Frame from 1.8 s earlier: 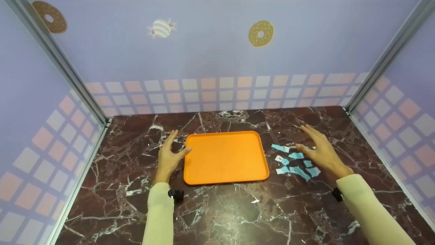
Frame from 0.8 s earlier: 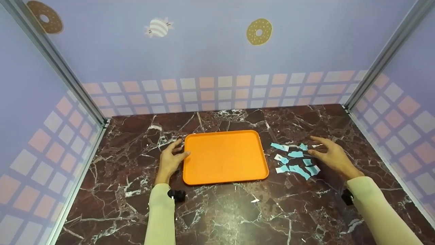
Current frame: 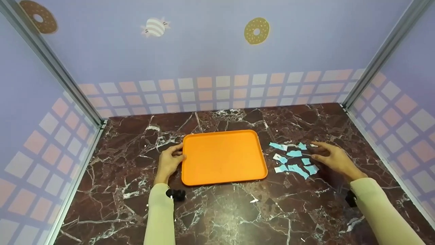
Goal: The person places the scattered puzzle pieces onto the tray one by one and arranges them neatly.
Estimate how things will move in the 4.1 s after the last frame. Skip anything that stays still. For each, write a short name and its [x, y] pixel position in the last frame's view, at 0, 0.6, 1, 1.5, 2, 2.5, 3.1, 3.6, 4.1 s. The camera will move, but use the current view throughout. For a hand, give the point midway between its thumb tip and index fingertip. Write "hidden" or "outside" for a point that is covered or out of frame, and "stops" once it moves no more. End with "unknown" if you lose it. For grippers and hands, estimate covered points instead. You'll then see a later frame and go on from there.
small square blue paper piece: [306, 161] [306, 161] [305, 161] [305, 160] [305, 159] [301, 153] [283, 148] [264, 146] [243, 146]
right hand: [309, 146] [307, 154] [303, 158] [303, 159] [304, 158] [300, 152] [281, 147] [262, 146] [241, 146]

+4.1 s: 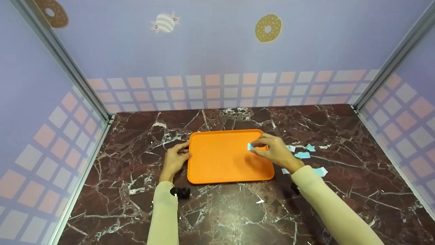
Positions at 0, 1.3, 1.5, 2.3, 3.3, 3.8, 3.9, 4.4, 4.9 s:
small square blue paper piece: [250, 146] [211, 162] [207, 165] [201, 174] stops
right hand: [248, 145] [211, 160] [206, 164] [200, 172] [203, 169] [225, 153] [231, 152] [260, 147] [278, 149]

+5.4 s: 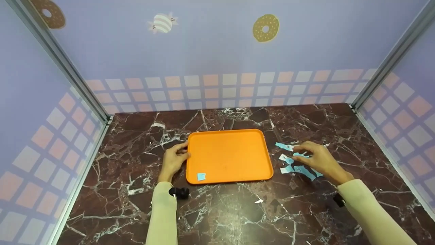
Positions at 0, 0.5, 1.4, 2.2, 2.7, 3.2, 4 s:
long jagged blue paper piece: [304, 171] [304, 171] [304, 171] [303, 170] [303, 170] [303, 169] [296, 165]
right hand: [290, 151] [298, 156] [304, 169] [305, 170] [305, 170] [305, 169] [299, 166]

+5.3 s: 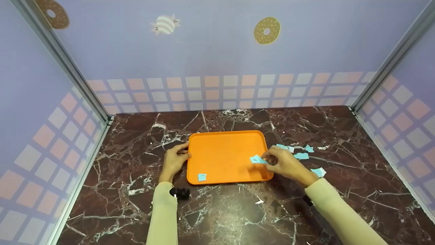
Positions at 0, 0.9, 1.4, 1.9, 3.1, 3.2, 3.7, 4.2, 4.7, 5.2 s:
long jagged blue paper piece: [259, 160] [231, 165] [224, 169] [219, 174] stops
right hand: [261, 160] [235, 163] [226, 168] [221, 172] [221, 171] [223, 169] [235, 163] [254, 156] [273, 151] [286, 149]

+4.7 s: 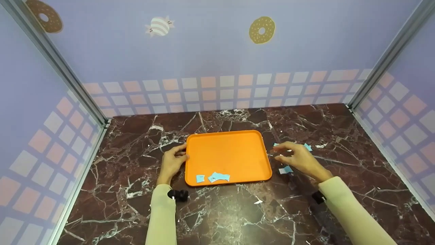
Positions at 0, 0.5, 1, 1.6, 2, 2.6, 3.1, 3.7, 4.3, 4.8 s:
tapered blue paper piece: [299, 155] [299, 155] [299, 155] [299, 155] [298, 155] [297, 155] [298, 155] [299, 155] [291, 152] [280, 154]
right hand: [271, 151] [284, 148] [295, 147] [301, 151] [300, 152] [299, 154] [300, 155] [301, 155] [293, 153] [281, 153]

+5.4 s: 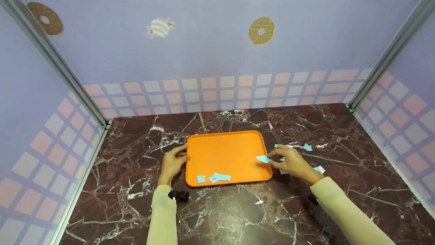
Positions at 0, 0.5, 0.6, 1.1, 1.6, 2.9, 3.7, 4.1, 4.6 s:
tapered blue paper piece: [264, 159] [252, 164] [250, 166] [243, 173] stops
right hand: [265, 158] [254, 162] [252, 163] [244, 170] [243, 172] [248, 169] [271, 162] [284, 159] [299, 158]

